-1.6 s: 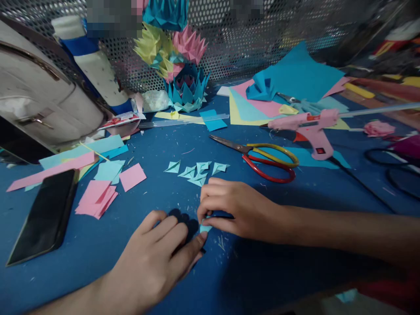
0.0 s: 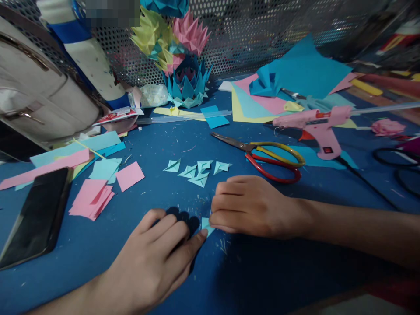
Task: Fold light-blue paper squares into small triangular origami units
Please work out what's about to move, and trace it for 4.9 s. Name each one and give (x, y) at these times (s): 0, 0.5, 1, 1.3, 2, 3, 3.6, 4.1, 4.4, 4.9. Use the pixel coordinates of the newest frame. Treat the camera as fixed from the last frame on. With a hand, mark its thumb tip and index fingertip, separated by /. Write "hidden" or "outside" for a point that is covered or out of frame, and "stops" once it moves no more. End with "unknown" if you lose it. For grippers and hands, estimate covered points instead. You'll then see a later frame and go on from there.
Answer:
light-blue folded triangular origami unit: (208, 227) (209, 226) (208, 224) (208, 224) (210, 225) (207, 232) (214, 189) (222, 190) stops
light-blue paper square: (105, 170) (105, 170) (105, 170) (105, 170) (105, 170) (105, 170) (105, 170) (106, 169) (107, 168) (97, 160)
left hand: (195, 246)/(208, 235) (196, 253)/(210, 237) (198, 260)/(209, 242) (196, 268)/(213, 245) (195, 265)/(212, 242) (156, 182)/(159, 172) (158, 188)/(169, 177) (109, 162)/(100, 157) (113, 169)/(103, 162) (100, 158)/(95, 153)
right hand: (215, 223)/(218, 219) (217, 220)/(219, 219) (216, 217)/(220, 220) (217, 218)/(222, 220) (220, 229)/(221, 228) (213, 236)/(214, 223) (216, 201)/(219, 197) (217, 255)/(237, 243) (218, 252)/(237, 242) (217, 251)/(238, 243)

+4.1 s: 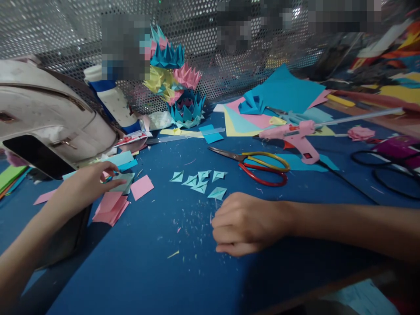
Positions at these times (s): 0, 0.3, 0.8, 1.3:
light-blue paper square: (122, 182) (123, 181) (116, 174) (109, 167)
left hand: (125, 176)/(117, 172) (127, 182)/(119, 177) (118, 173)/(114, 169) (114, 167)/(119, 165)

